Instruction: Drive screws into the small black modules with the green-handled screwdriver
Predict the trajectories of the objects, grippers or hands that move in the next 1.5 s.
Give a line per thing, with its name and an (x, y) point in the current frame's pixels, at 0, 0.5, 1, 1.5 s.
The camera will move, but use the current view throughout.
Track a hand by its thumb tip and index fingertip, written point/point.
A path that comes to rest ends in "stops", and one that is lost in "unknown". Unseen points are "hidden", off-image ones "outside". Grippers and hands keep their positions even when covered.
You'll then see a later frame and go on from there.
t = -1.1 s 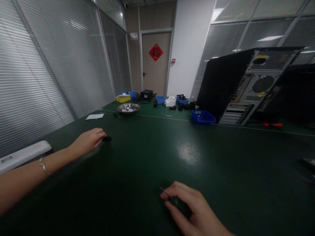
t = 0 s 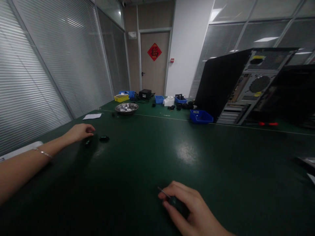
green-handled screwdriver: (175, 203) (178, 188) (174, 181) (176, 188)
small black module: (90, 130) (156, 174) (152, 179) (150, 181)
tiny green circuit board: hidden (157, 172) (154, 179) (153, 180)
left hand: (97, 133)/(97, 129) (159, 178)/(168, 171) (157, 189)/(164, 178) (157, 186)/(162, 180)
right hand: (167, 205)/(158, 202) (173, 191)/(164, 179) (172, 189)/(161, 171) (174, 196)/(160, 183)

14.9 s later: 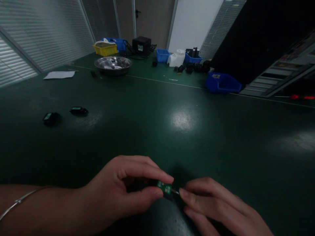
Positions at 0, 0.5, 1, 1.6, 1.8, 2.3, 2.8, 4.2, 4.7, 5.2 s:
green-handled screwdriver: hidden (198, 200) (215, 203) (214, 205) (207, 203) (176, 193) (180, 189) (171, 182) stops
small black module: (157, 187) (160, 191) (145, 177) (133, 190) (124, 205) (115, 220) (114, 182) (107, 184) (117, 185) (115, 186)
tiny green circuit board: (164, 188) (166, 188) (163, 177) (163, 177) (163, 177) (162, 173) (161, 169) hidden (144, 174) (145, 175)
left hand: (159, 193)/(176, 187) (161, 194)/(179, 187) (152, 179)/(161, 159) (148, 168)/(154, 161) (147, 171)/(151, 164) (150, 177)/(153, 162) (145, 174)/(151, 168) (146, 194)/(150, 176) (153, 198)/(149, 173) (153, 197)/(147, 173)

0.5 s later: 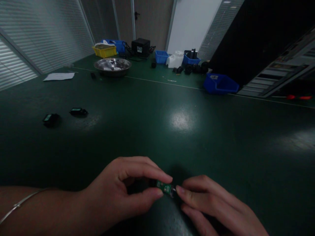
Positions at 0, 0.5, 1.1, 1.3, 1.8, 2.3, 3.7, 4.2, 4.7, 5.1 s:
green-handled screwdriver: (195, 199) (211, 201) (211, 202) (204, 201) (174, 193) (178, 187) (169, 182) (169, 181) (170, 182) (168, 185)
small black module: (157, 187) (143, 175) (132, 185) (124, 199) (117, 211) (118, 177) (114, 180) (122, 182) stops
tiny green circuit board: (164, 187) (162, 177) (162, 177) (162, 177) (161, 173) (159, 169) hidden (143, 173) (144, 175) (141, 176)
left hand: (160, 193)/(176, 185) (151, 179)/(159, 159) (147, 168)/(152, 161) (146, 171)/(150, 164) (149, 176)/(151, 162) (144, 174)/(149, 168) (145, 194)/(148, 176) (152, 197)/(148, 173) (152, 196)/(146, 173) (152, 197)/(145, 175)
right hand: (185, 206)/(173, 197) (198, 199)/(189, 187) (196, 200)/(191, 197) (186, 195)/(188, 199) (161, 193)/(159, 174) (168, 178)/(159, 179) (163, 177)/(148, 179) (156, 179)/(149, 181) (159, 181)/(149, 172) (158, 184)/(144, 173)

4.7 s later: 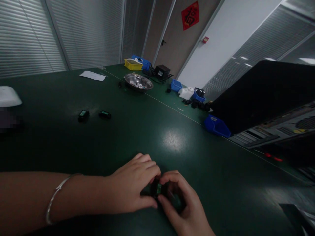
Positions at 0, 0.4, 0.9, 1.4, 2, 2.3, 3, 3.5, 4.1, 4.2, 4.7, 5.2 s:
green-handled screwdriver: (175, 200) (173, 201) (187, 186) (189, 187) (190, 188) (190, 186) (188, 187) (183, 181) (210, 227) (209, 227) (222, 230) hidden
small black module: (152, 189) (151, 190) hidden hidden (155, 182) (137, 159) (99, 101) (103, 105) stops
small black module: (105, 115) (105, 115) (105, 115) (105, 115) (105, 115) (105, 115) (105, 115) (132, 139) (164, 201) (165, 203) (168, 208) (168, 208)
tiny green circuit board: (158, 188) (158, 188) hidden hidden hidden hidden hidden (103, 103) stops
left hand: (157, 208)/(156, 187) (157, 209)/(155, 189) (159, 197)/(164, 204) (160, 198)/(161, 206) (164, 210)/(162, 202) (151, 167)/(153, 166) (112, 107)/(111, 106) (138, 147)/(139, 143) (172, 229)/(175, 205) (173, 230)/(177, 208) (168, 154)/(180, 172) (169, 154)/(167, 181)
right hand: (164, 197)/(161, 187) (163, 199)/(158, 187) (175, 181)/(170, 177) (178, 182)/(172, 180) (180, 184)/(172, 181) (180, 182)/(171, 179) (177, 183)/(170, 183) (178, 184)/(176, 170) (203, 227)/(198, 210) (203, 229)/(196, 216) (209, 229)/(204, 218) unknown

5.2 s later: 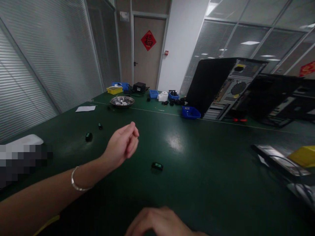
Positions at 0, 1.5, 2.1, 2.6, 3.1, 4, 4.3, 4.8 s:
green-handled screwdriver: hidden (180, 167) (179, 169) (177, 169) (179, 164) (177, 166) (177, 167) (175, 171)
left hand: (137, 126)/(142, 141) (152, 168)/(159, 166) (155, 170)/(160, 168) (155, 169)/(161, 168) (150, 163)/(164, 161) (154, 167)/(157, 166) (155, 169)/(159, 167) (156, 175)/(158, 171)

